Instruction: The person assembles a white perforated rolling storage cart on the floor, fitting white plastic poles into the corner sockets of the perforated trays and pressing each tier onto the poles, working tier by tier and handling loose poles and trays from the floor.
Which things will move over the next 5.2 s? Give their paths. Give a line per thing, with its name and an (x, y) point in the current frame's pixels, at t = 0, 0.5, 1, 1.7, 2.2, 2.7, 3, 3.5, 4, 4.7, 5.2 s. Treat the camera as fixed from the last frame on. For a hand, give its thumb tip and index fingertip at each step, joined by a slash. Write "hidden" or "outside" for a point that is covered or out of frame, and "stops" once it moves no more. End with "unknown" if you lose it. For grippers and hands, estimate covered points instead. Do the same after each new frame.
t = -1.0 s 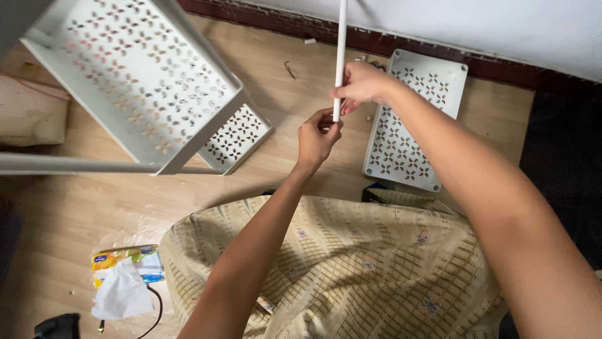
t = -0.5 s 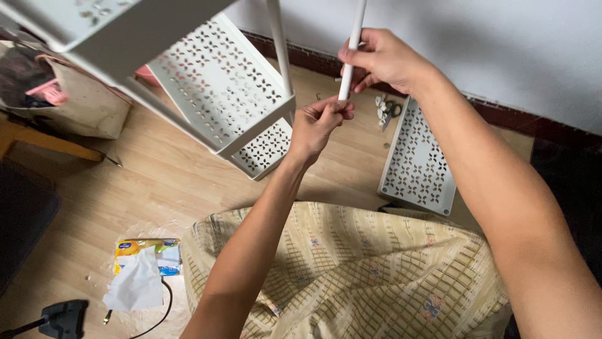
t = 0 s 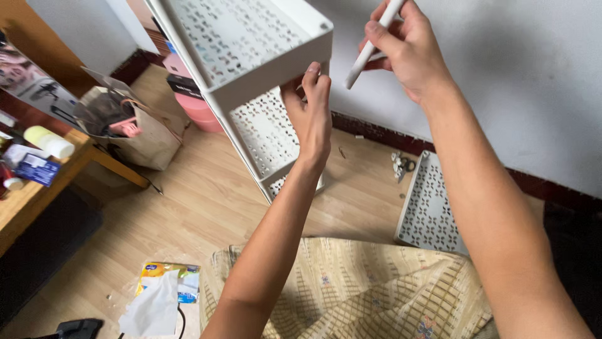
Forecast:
white plastic pole: (388, 17) outside outside outside outside outside outside outside outside outside outside
white perforated tiered cart: (259, 108) (224, 107) (261, 99) (247, 101) (249, 103) (252, 105) (253, 104) (254, 108) (251, 102) stops
left hand: (319, 73)/(311, 67) (240, 75)/(246, 75) (184, 66)/(195, 56) (193, 67)/(170, 47) (194, 67)/(173, 50) (194, 67)/(174, 52) (199, 64)/(176, 60) (202, 60)/(180, 58) (202, 57)/(183, 49) (200, 54)/(181, 53) (202, 58)/(179, 57)
right hand: (369, 25)/(375, 20) outside outside outside outside outside outside outside outside outside outside

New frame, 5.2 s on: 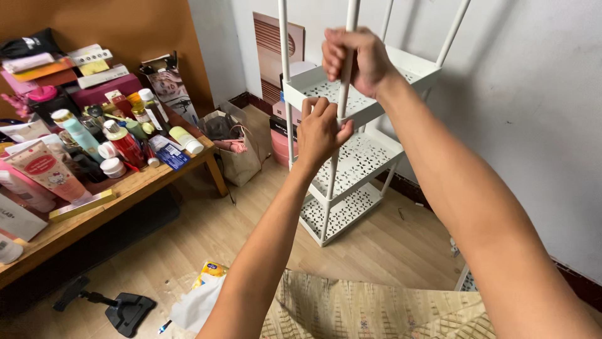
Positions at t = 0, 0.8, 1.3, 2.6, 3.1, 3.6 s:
white plastic pole: (350, 40) (347, 56) (348, 59) (335, 125) hidden hidden
white perforated tiered cart: (356, 158) (356, 161) (356, 160) (331, 184) stops
left hand: (351, 122)/(336, 118) (350, 125)/(335, 122) (349, 126)/(335, 125) (419, 188)/(413, 167) (447, 313)/(452, 291) outside/(435, 332)
right hand: (331, 29)/(349, 52) (332, 33)/(345, 62) (340, 38)/(350, 64) (412, 147)/(418, 146) (471, 276)/(470, 276) outside

